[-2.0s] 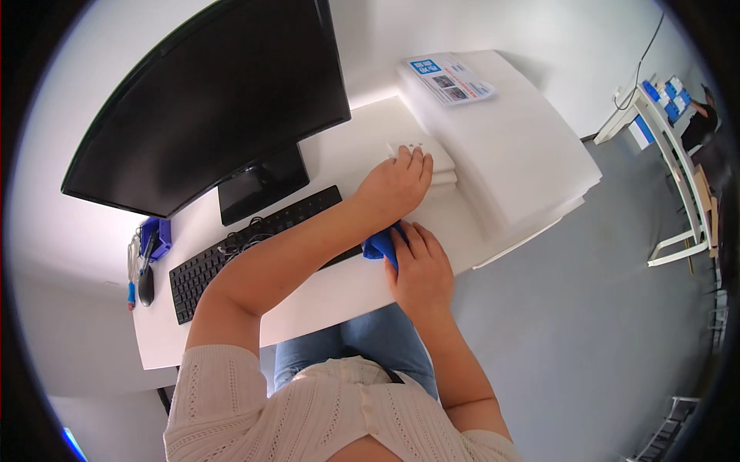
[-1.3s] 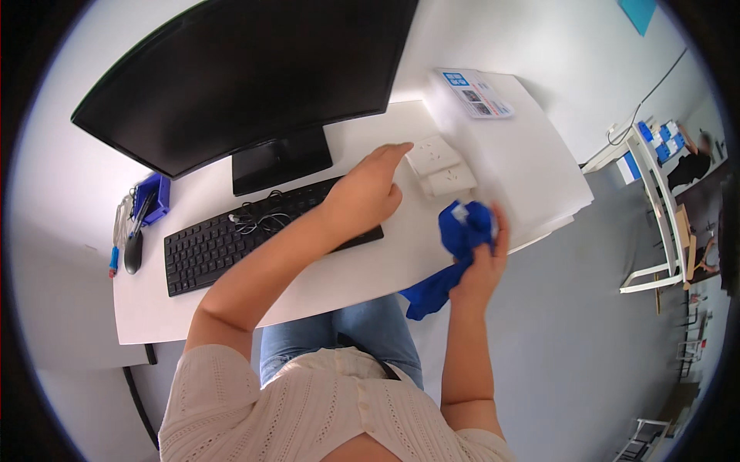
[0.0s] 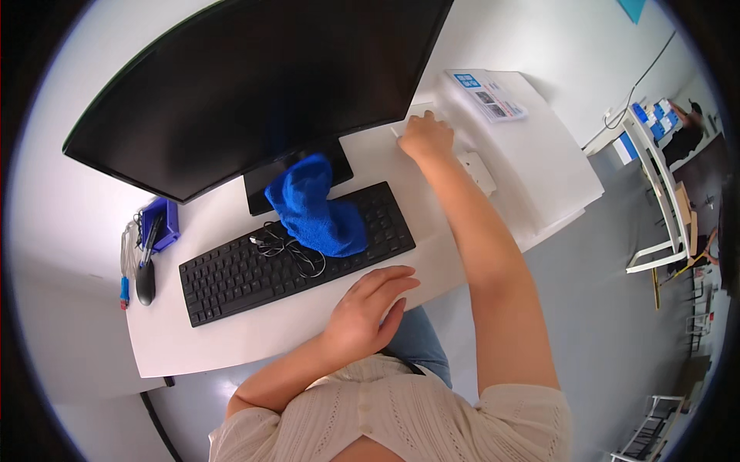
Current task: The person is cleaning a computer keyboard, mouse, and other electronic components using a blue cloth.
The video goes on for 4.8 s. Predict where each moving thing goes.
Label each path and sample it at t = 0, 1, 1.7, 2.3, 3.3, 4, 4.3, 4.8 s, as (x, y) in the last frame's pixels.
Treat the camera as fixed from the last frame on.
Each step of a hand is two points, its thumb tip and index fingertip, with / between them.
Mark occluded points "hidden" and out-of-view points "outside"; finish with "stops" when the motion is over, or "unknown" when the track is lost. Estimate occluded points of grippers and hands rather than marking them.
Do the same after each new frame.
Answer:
stack of white socket plates: (460, 159) (456, 171) (461, 178) (466, 208) (466, 214) (448, 244) (448, 230) (436, 191)
left hand: (398, 302)/(416, 281) (448, 156)/(441, 157) (454, 173)/(448, 166) (452, 227)/(441, 173) (457, 235)/(447, 185) (457, 249)/(444, 223) (457, 233)/(448, 216) (449, 185)/(443, 173)
right hand: (405, 135)/(421, 123) (455, 181)/(473, 162) (463, 190)/(489, 167) (474, 222)/(492, 182) (511, 201)/(476, 192) (450, 262)/(432, 219) (458, 249)/(429, 201) (449, 210)/(418, 156)

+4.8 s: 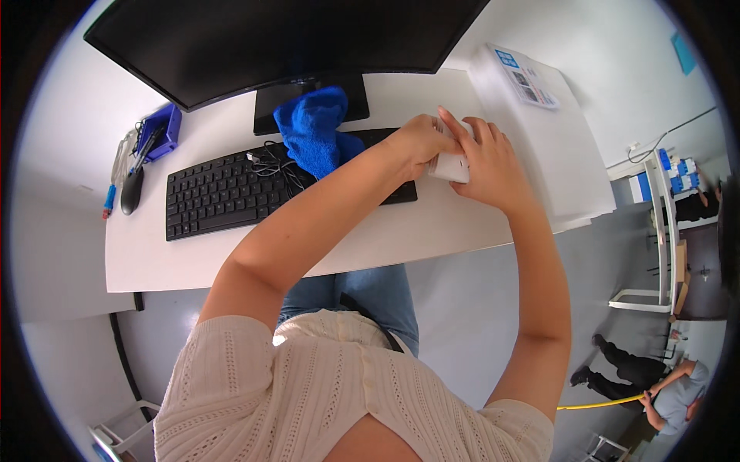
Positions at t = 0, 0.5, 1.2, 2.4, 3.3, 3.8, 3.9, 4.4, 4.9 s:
blue microfiber cloth: (316, 131) (316, 131) (316, 131) (336, 102) (277, 109) (247, 130) (267, 114) (224, 139) (240, 119)
stack of white socket plates: (451, 151) (452, 142) (459, 150) hidden (438, 144) stops
white socket plate: hidden hidden hidden (214, 150) (248, 146) (243, 161) (252, 158) (265, 122) (250, 151)
left hand: (466, 149)/(462, 138) (448, 152)/(419, 111) (349, 266)/(372, 240) (160, 125)/(240, 100) (214, 126)/(279, 108) (228, 175)/(272, 135) (252, 182)/(278, 138) (211, 120)/(268, 106) (236, 159)/(273, 125)
right hand: (458, 176)/(441, 111) (464, 174)/(442, 102) (470, 178)/(460, 111) (344, 83)/(354, 88) (296, 129)/(283, 102) (246, 144)/(244, 109) (265, 119)/(273, 103) (224, 214)/(204, 173) (250, 129)/(241, 99)

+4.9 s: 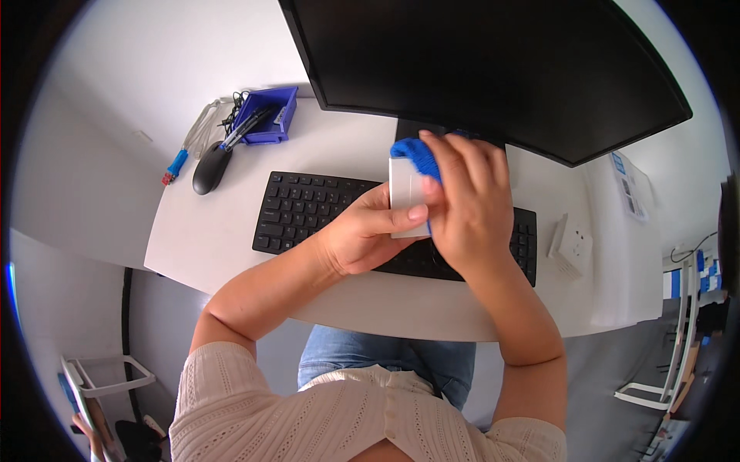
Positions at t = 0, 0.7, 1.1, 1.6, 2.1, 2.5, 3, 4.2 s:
blue microfiber cloth: (416, 156) (358, 211) (353, 212) (418, 241) (380, 184) (385, 170) (366, 181) (364, 170)
white socket plate: (416, 196) (412, 154) (432, 167) (562, 129) (453, 160) (460, 152) (432, 165) (431, 161)
left hand: (416, 207)/(437, 174) (425, 211)/(421, 143) (423, 218)/(412, 142) (458, 263)/(476, 216) (328, 147)/(432, 132) (392, 165)/(429, 169) (415, 171)/(406, 170) (319, 113)/(358, 123)
right hand: (426, 174)/(429, 136) (405, 209)/(399, 156) (428, 174)/(437, 159) (575, 147)/(575, 134) (467, 163)/(463, 137) (476, 153)/(464, 142) (434, 182)/(444, 154) (455, 159)/(446, 151)

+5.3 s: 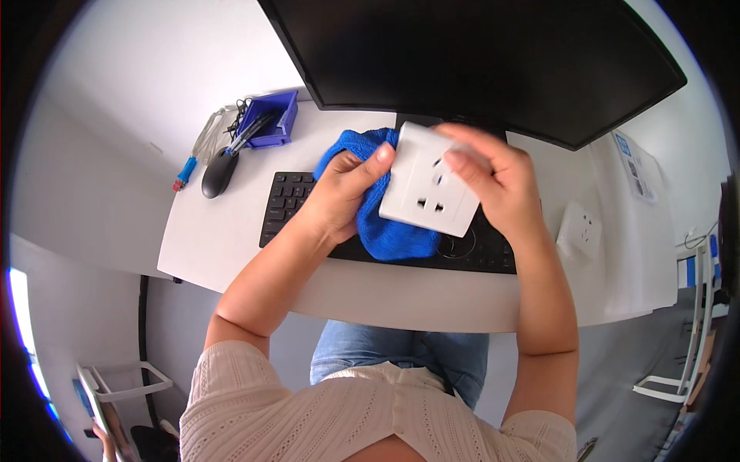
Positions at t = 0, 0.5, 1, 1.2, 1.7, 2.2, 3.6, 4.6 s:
blue microfiber cloth: (372, 196) (382, 206) (388, 178) (375, 175) (387, 190) (382, 180) (377, 190) (388, 207)
white socket plate: (432, 179) (450, 196) (451, 203) (450, 209) (447, 221) (442, 159) (439, 176) (432, 218)
left hand: (393, 150)/(406, 151) (402, 164)/(419, 169) (405, 166)/(420, 158) (406, 184)/(411, 156) (371, 139)/(416, 155) (407, 153)/(406, 141) (421, 163)/(407, 188) (406, 148)/(432, 177)
right hand: (443, 158)/(438, 131) (453, 167)/(435, 140) (448, 169)/(435, 134) (449, 173)/(434, 138) (436, 168)/(426, 135) (507, 107)/(451, 116) (440, 161)/(438, 135) (439, 155)/(433, 150)

